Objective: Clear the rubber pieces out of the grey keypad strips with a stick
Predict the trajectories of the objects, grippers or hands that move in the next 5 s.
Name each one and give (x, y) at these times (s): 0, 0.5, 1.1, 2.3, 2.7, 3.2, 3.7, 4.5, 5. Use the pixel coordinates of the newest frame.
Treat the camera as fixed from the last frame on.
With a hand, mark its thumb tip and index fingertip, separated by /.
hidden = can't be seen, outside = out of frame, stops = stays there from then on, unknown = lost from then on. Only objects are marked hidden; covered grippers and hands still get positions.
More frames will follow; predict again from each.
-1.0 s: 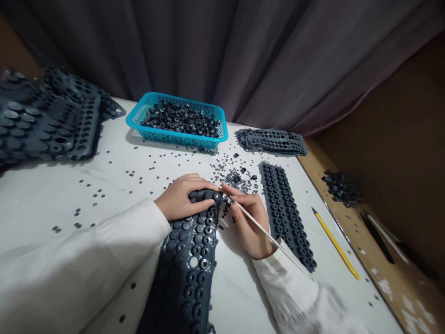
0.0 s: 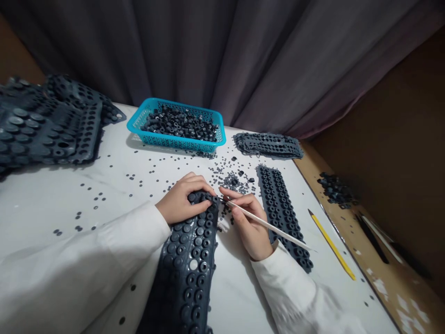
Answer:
long white stick: (268, 225) (267, 236) (268, 230) (267, 226) (265, 230) (262, 233) (259, 244) (264, 229) (264, 233)
right hand: (234, 207)/(233, 206) (228, 213)/(229, 213) (231, 211)/(231, 211) (232, 206)/(232, 207) (229, 208)/(229, 209) (226, 210)/(225, 208) (222, 211)/(221, 209) (232, 206)/(232, 207) (229, 209)/(228, 209)

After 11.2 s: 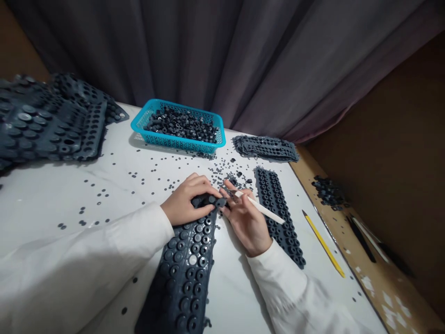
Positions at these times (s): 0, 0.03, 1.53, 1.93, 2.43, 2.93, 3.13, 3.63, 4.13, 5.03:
long white stick: (257, 206) (256, 204) (269, 228) (268, 228) (266, 223) (266, 227) (265, 227) (264, 230) (263, 229) (262, 233)
left hand: (212, 203)/(220, 196) (212, 204)/(222, 196) (213, 203)/(213, 204) (212, 201)/(211, 203) (214, 201)/(217, 199) (214, 201)/(214, 203) (213, 203)/(213, 206) stops
right hand: (242, 194)/(242, 197) (243, 192)/(243, 196) (230, 210)/(231, 211) (230, 210)/(230, 210) (234, 207)/(233, 208) (229, 210)/(229, 210) (227, 211)/(227, 210) (224, 214)/(224, 213) stops

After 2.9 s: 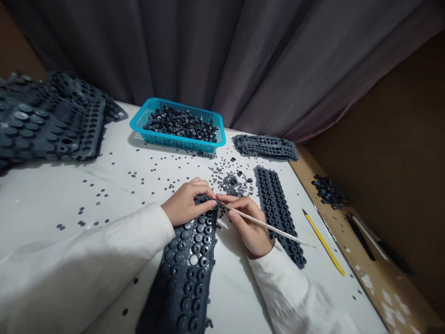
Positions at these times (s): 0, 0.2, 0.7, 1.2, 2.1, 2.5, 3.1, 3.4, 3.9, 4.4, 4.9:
left hand: (215, 201)/(215, 203) (214, 202)/(214, 206) (214, 205)/(211, 209) (214, 205)/(211, 209) (213, 205)/(211, 207) (213, 205)/(212, 206) (214, 202)/(213, 206) (214, 201)/(213, 205) (213, 201)/(212, 205) (212, 199)/(216, 192) (212, 198)/(214, 197)

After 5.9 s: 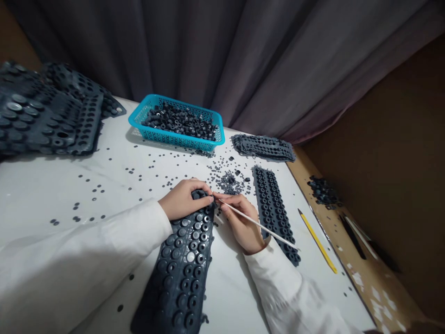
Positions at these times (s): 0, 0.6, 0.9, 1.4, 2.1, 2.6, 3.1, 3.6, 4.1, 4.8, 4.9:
long white stick: (261, 226) (260, 217) (259, 217) (259, 225) (258, 233) (263, 217) (259, 221) (258, 227) (255, 240) (264, 218) (264, 218)
right hand: (223, 206)/(223, 205) (226, 203)/(225, 203) (226, 202)/(226, 203) (223, 205)/(222, 204) (222, 206)/(220, 204) (231, 202)/(230, 203) (225, 204)/(225, 204) (223, 206)/(223, 206) (223, 206)/(219, 205) (234, 200)/(232, 200) (235, 200)/(233, 200)

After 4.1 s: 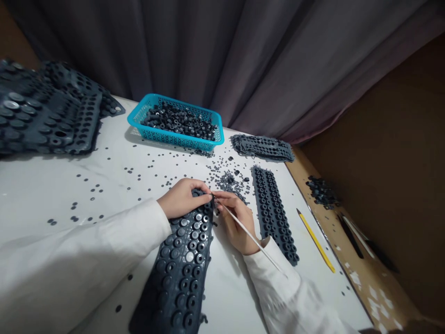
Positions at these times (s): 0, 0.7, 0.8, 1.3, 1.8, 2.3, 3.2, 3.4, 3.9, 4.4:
long white stick: (254, 239) (263, 218) (263, 218) (265, 217) (266, 221) (276, 222) outside outside outside outside
left hand: (211, 196)/(210, 198) (210, 199)/(215, 193) (211, 200)/(215, 193) (210, 201)/(215, 194) (211, 202)/(214, 193) (204, 177)/(202, 159) outside outside outside outside
right hand: (222, 206)/(218, 205) (233, 199)/(231, 200) (234, 200)/(232, 200) (237, 200)/(235, 200) (235, 204)/(233, 204) (241, 197)/(240, 198) outside outside outside outside

